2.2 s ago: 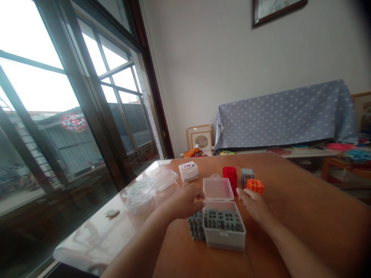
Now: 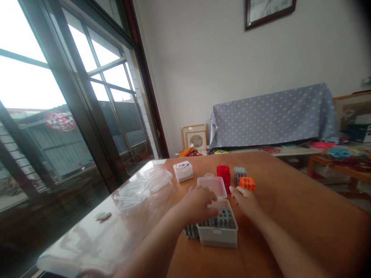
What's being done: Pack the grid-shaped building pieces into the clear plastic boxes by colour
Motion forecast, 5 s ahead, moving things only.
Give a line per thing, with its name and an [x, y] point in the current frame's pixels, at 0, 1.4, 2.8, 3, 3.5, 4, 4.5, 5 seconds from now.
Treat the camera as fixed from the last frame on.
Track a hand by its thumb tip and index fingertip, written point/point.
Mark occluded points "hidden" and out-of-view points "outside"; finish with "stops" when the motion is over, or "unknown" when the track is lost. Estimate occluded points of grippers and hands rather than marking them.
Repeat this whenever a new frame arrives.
grey grid piece: hidden [202, 203] [205, 213] [205, 213] [205, 213] hidden hidden hidden
grey grid piece: hidden hidden [190, 215] [189, 214] [189, 214] [207, 204] [223, 210] [223, 211]
left hand: [222, 215]/[217, 203] [204, 215]/[202, 200] [188, 212]/[190, 201] [188, 228]/[190, 207] [184, 226]/[186, 210] [206, 215]/[205, 202] [224, 224]/[221, 210] [191, 215]/[193, 202]

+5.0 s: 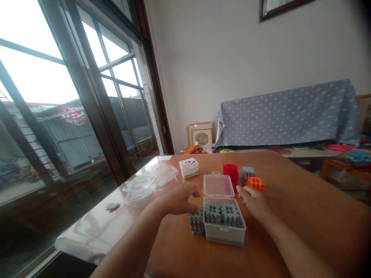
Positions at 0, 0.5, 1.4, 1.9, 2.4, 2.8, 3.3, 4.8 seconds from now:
grey grid piece: [197, 215] [195, 211] [212, 208] stops
grey grid piece: hidden hidden hidden hidden [197, 219] [196, 213] [193, 206] [228, 209]
left hand: [198, 211]/[200, 198] [194, 225]/[197, 206] [215, 221]/[215, 205] [215, 219]/[212, 208] [204, 205]/[205, 200] [196, 227]/[197, 208] [192, 217]/[194, 202] [229, 218]/[228, 208]

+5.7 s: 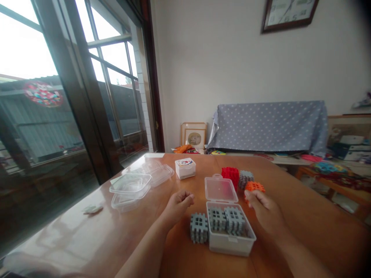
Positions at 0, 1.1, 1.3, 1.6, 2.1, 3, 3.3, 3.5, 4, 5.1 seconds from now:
grey grid piece: [199, 222] [198, 223] [198, 222] [198, 221] [196, 210] [218, 222] [215, 217] [215, 217] [215, 217] hidden
left hand: [194, 197]/[193, 203] [195, 244]/[198, 220] [195, 242]/[197, 219] [195, 240]/[197, 218] [195, 229]/[196, 203] [194, 205]/[195, 200] [193, 204]/[194, 200] [194, 205]/[195, 200] [192, 208]/[194, 205] [197, 244]/[198, 225]
right hand: [247, 194]/[250, 206] [218, 208]/[218, 211] [219, 208]/[219, 212] [220, 209]/[220, 213] [207, 204]/[204, 203] [228, 227]/[224, 227] [226, 231]/[223, 238] [224, 231]/[223, 240] [225, 229]/[224, 237] [232, 230]/[228, 235]

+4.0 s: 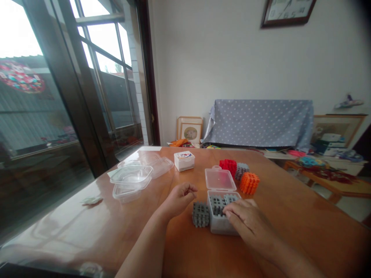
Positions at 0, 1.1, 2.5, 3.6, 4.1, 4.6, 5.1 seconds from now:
grey grid piece: [201, 209] [202, 213] [226, 209] hidden hidden hidden hidden
grey grid piece: hidden hidden [203, 213] [203, 213] [202, 212] [200, 207] [210, 211]
left hand: [195, 195]/[197, 193] [201, 226]/[201, 211] [200, 220]/[201, 209] [188, 215]/[190, 205] [197, 224]/[197, 205] [197, 218]/[192, 199] [207, 228]/[193, 200]
right hand: [228, 212]/[226, 219] [235, 212]/[230, 217] [233, 209]/[227, 207] [229, 215]/[225, 220] [231, 213]/[228, 219] [230, 206]/[224, 208] [216, 204]/[210, 202]

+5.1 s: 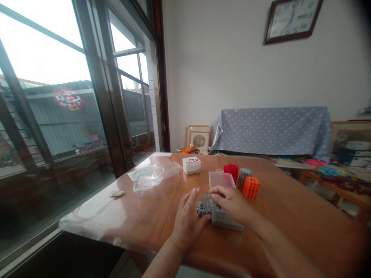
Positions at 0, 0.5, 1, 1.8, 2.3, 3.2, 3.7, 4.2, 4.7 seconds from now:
grey grid piece: [209, 201] [220, 201] [218, 200] [218, 200] [218, 200] hidden hidden hidden hidden
grey grid piece: hidden [204, 206] [204, 206] [204, 206] [204, 206] [205, 202] [224, 198] hidden hidden
left hand: [206, 215]/[195, 191] [194, 204]/[188, 190] [195, 208]/[198, 202] [200, 218]/[201, 203] [201, 216]/[201, 203] [201, 212]/[198, 196] [198, 206]/[190, 190] [197, 206]/[192, 190] [194, 206]/[193, 194]
right hand: [213, 195]/[209, 195] [228, 200]/[224, 201] [228, 206]/[223, 208] [229, 205]/[222, 206] [228, 204]/[222, 206] [210, 198]/[206, 198] [228, 197]/[225, 198] [227, 203]/[224, 205] [228, 205]/[223, 208]

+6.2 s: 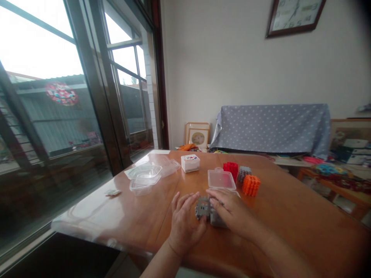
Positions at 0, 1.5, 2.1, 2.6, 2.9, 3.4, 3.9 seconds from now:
grey grid piece: [203, 206] [234, 202] [234, 201] stops
left hand: [201, 215]/[198, 197] [196, 206]/[195, 195] [223, 212]/[231, 208] [224, 215]/[230, 208] [218, 210]/[224, 199] [194, 206]/[196, 197] [202, 204]/[206, 198]
right hand: [213, 201]/[206, 192] [246, 203]/[239, 202] [246, 204]/[239, 204] [245, 210]/[239, 212] [247, 204]/[240, 203] [251, 204]/[245, 201] [241, 211]/[234, 204]

